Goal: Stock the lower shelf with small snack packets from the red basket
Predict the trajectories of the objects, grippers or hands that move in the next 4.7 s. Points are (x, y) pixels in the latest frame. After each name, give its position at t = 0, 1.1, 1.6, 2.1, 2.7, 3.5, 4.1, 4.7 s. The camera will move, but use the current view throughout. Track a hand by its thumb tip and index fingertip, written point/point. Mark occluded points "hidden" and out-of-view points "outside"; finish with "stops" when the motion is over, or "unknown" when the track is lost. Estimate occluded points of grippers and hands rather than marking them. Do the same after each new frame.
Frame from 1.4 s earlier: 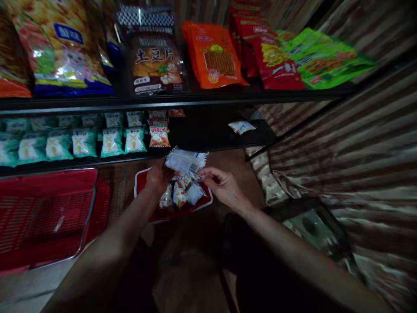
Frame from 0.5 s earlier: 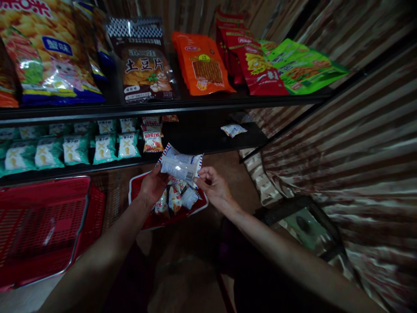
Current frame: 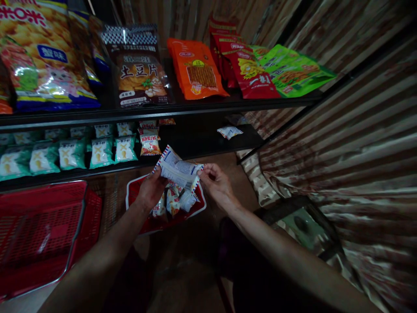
white and orange snack packet: (179, 170) (182, 177) (180, 182) (177, 179) (184, 170) (176, 178) stops
right hand: (198, 172)/(202, 172) (201, 170)/(202, 171) (201, 175)/(197, 171) (193, 188)/(192, 189) (195, 176)/(197, 189) (181, 188)/(187, 195) (176, 189)/(178, 196) (186, 176)/(188, 172)

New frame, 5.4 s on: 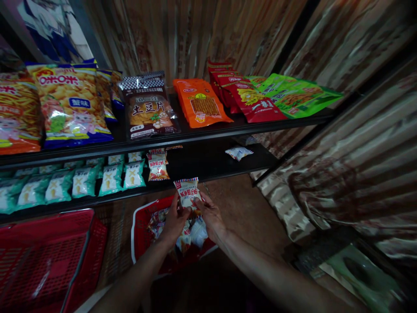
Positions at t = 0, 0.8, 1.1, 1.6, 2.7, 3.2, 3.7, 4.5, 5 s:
white and orange snack packet: (188, 194) (186, 163) (184, 155) (181, 152) stops
left hand: (192, 207)/(184, 191) (187, 176)/(178, 165) (184, 164)/(178, 155) (177, 156)/(175, 148) (176, 155)/(174, 150) (176, 155)/(173, 150) (177, 155)/(177, 150) (178, 155)/(176, 151) (180, 159)/(177, 152)
right hand: (195, 198)/(197, 193) (190, 168)/(194, 164) (188, 157)/(191, 154) (183, 150)/(184, 147) (186, 146)/(183, 146) unknown

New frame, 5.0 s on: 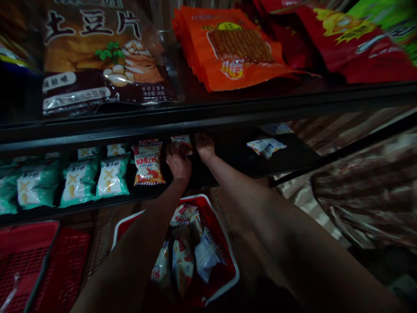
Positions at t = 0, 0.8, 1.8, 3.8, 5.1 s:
white and orange snack packet: (182, 263) (182, 259) (178, 227) (164, 231) (190, 229)
left hand: (180, 153)/(176, 142) (180, 251)/(181, 240) (142, 241)/(145, 231) (105, 245)/(99, 254) (171, 300)/(175, 264)
right hand: (197, 134)/(193, 140) (191, 199)/(185, 201) (195, 240)/(189, 239) outside/(179, 307) (202, 223)/(200, 224)

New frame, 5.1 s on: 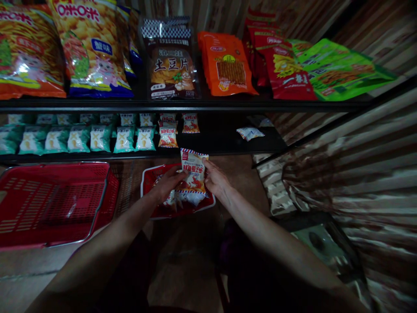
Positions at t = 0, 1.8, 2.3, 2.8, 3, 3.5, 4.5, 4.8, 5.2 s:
white and orange snack packet: (194, 170) (196, 166) (192, 186) (185, 176) (186, 174) (188, 174) (185, 168) (183, 171) (180, 173)
right hand: (202, 160)/(201, 160) (205, 158)/(209, 157) (188, 171)/(189, 170) (200, 169)/(200, 169) (202, 169)/(204, 169) (204, 168)/(210, 170) (199, 176)/(199, 177) (195, 184)/(190, 185) (190, 190)/(187, 194)

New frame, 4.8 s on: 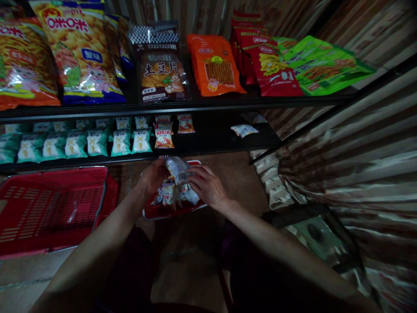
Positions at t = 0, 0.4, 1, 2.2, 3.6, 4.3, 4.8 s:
left hand: (164, 157)/(167, 160) (161, 159)/(162, 160) (157, 159)/(157, 160) (161, 155)/(164, 156) (167, 165)/(166, 159) (172, 165)/(171, 161) (173, 165)/(171, 162)
right hand: (190, 183)/(185, 184) (185, 189)/(183, 193) (190, 176)/(196, 170) (186, 182)/(191, 182) (190, 169)/(191, 172) (191, 175)/(189, 162) (192, 178)/(182, 166)

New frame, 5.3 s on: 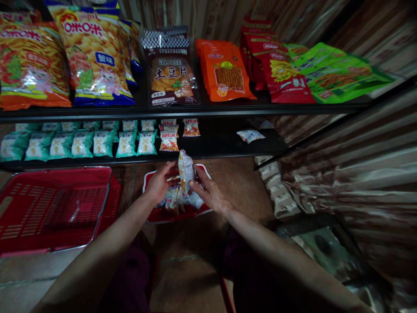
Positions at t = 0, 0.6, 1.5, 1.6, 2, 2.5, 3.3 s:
white and orange snack packet: (186, 173) (192, 170) (186, 180) (186, 182) (184, 182) (193, 177) (198, 140)
left hand: (172, 162)/(179, 163) (175, 165)/(186, 169) (175, 162)/(174, 163) (177, 164)/(175, 164) (174, 164)/(172, 163) (181, 160)/(184, 164) (192, 150)/(189, 139)
right hand: (189, 183)/(191, 167) (191, 182)/(193, 168) (196, 188)/(192, 175) (196, 189)/(191, 176) (195, 189)/(191, 179) (200, 179)/(200, 176) (200, 146)/(201, 142)

